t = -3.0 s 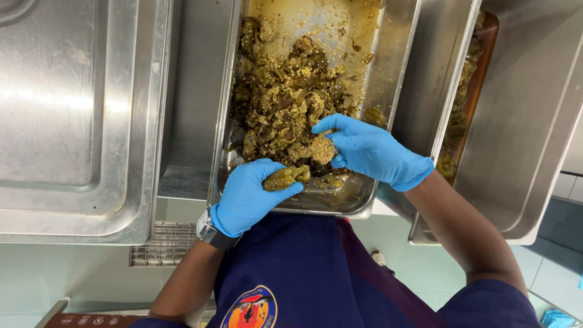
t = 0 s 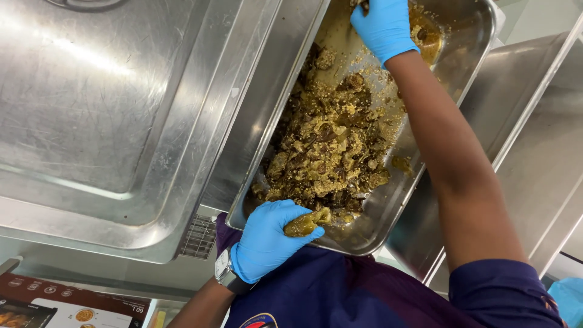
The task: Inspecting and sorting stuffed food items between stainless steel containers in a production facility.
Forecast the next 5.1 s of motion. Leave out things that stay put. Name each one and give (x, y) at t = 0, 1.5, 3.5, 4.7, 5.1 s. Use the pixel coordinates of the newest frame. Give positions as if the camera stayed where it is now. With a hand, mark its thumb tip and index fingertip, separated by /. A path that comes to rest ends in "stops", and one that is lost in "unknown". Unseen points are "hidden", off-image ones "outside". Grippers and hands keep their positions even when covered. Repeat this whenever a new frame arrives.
cooked green pepper: (306, 222) (302, 219) (310, 217) (345, 185) (347, 191)
left hand: (321, 233)/(312, 216) (318, 230)/(307, 213) (325, 229)/(315, 210) (352, 206)/(356, 186) (348, 205)/(349, 190)

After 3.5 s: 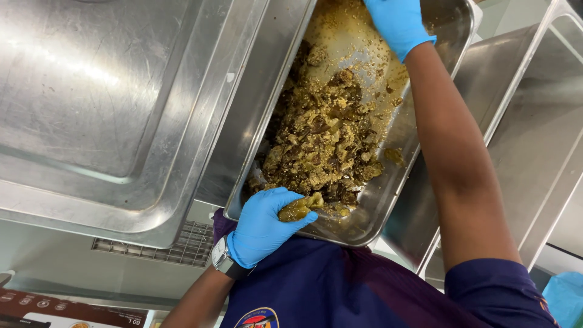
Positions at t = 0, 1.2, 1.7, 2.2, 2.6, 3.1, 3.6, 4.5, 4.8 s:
cooked green pepper: (300, 208) (333, 175) (336, 181) (338, 179) (331, 179) (334, 182) (331, 182) (326, 177) (330, 177)
left hand: (315, 219)/(305, 201) (341, 195)/(344, 176) (337, 194)/(338, 181) (337, 207)/(336, 162) (331, 207)/(332, 163) (325, 203)/(328, 169) (332, 205)/(330, 158) (321, 198)/(318, 153) (327, 201)/(317, 152)

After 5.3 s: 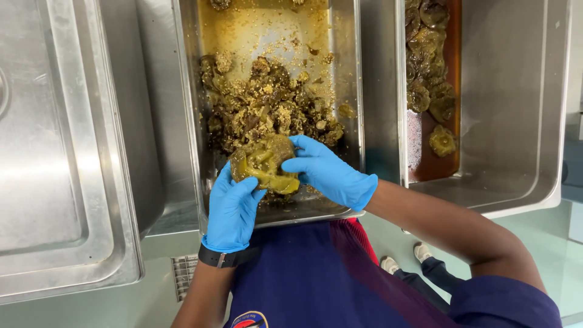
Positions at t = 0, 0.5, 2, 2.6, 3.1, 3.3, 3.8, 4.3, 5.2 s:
cooked green pepper: (265, 164) (258, 167) (269, 171) (280, 157) (287, 161) (287, 159) (312, 128) (321, 115) (314, 114)
torn strip of green pepper: hidden hidden hidden hidden hidden hidden (256, 173) (240, 172) (332, 185)
left hand: (252, 178)/(245, 152) (241, 167)/(244, 146) (271, 182)/(262, 154) (269, 169)/(263, 150) (254, 168)/(258, 167) (246, 167)/(253, 164) (226, 162)/(238, 157) (210, 162)/(221, 150) (334, 209)/(338, 194)
right hand: (287, 166)/(277, 144) (286, 161)/(279, 159) (283, 180)/(274, 162) (288, 156)/(286, 146) (292, 139)/(284, 136) (299, 128)/(290, 125) (327, 103)/(319, 99) (334, 95)/(323, 90) (329, 97)/(319, 91)

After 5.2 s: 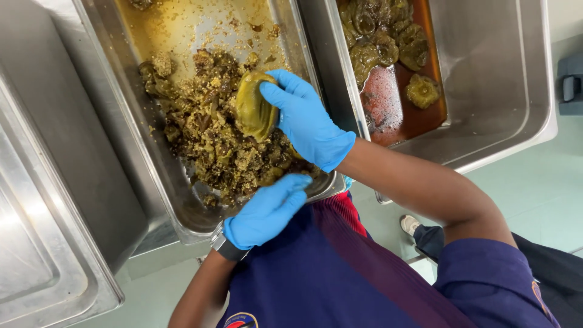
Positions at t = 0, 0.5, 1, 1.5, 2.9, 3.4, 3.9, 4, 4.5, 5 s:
cooked green pepper: (256, 106) (226, 147) (214, 147) (224, 141) (220, 153) (221, 150) (224, 140) (225, 140) (224, 146) (226, 144)
torn strip of green pepper: (296, 173) (274, 183) stops
left hand: (302, 198)/(307, 181) (189, 168)/(222, 139) (218, 176)/(190, 134) (232, 169)/(200, 133) (187, 167)/(215, 141) (238, 171)/(224, 137) (222, 159)/(228, 148) (220, 159)/(228, 147) (232, 158)/(233, 149) (232, 157)/(234, 148)
right hand: (266, 86)/(255, 81) (239, 152)/(220, 139) (239, 134)/(231, 113) (241, 156)/(244, 133) (236, 189)/(224, 163) (233, 164)/(228, 157) (235, 160)/(236, 153) (236, 160)/(238, 152) (236, 155)/(237, 146) (237, 152)/(239, 146)

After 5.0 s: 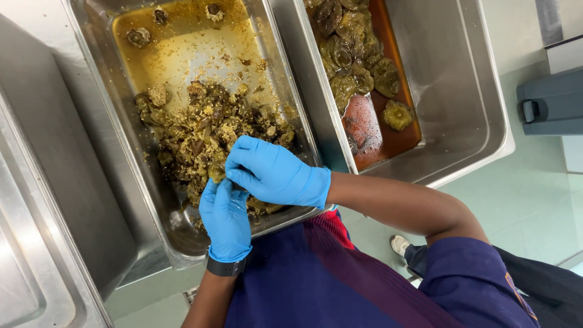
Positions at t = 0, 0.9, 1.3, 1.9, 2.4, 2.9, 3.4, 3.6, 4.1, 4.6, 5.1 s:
cooked green pepper: (220, 170) (230, 177) (230, 177) (235, 180) (234, 183) (230, 180) (229, 180) (229, 182) (232, 178) (237, 183) (239, 184)
right hand: (231, 177)/(232, 171) (230, 164)/(231, 159) (231, 184)/(229, 172) (229, 168)/(230, 159) (232, 176)/(229, 171) (230, 174)/(230, 170) (227, 175)/(225, 171) (229, 175)/(227, 173) (231, 169)/(229, 163) (232, 170)/(230, 167) (233, 173)/(232, 170)

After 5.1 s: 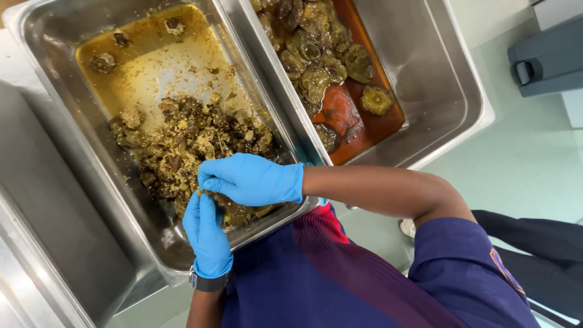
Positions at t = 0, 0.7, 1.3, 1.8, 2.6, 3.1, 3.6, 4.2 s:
cooked green pepper: (215, 198) (212, 196) (205, 193) (198, 191) (192, 191) (217, 201) (216, 194) (213, 193)
left hand: (203, 202)/(204, 187) (202, 202)/(201, 189) (190, 203)/(197, 190) (195, 197)/(198, 190) (197, 202)/(188, 190) (206, 198)/(210, 185) (200, 198)/(206, 189) (207, 195)/(209, 188)
right hand: (203, 189)/(204, 186) (204, 184)/(206, 180) (201, 177)/(204, 175) (203, 189)/(205, 179) (204, 184)/(207, 179) (200, 188)/(205, 193) (203, 186)/(205, 175) (204, 182)/(207, 174)

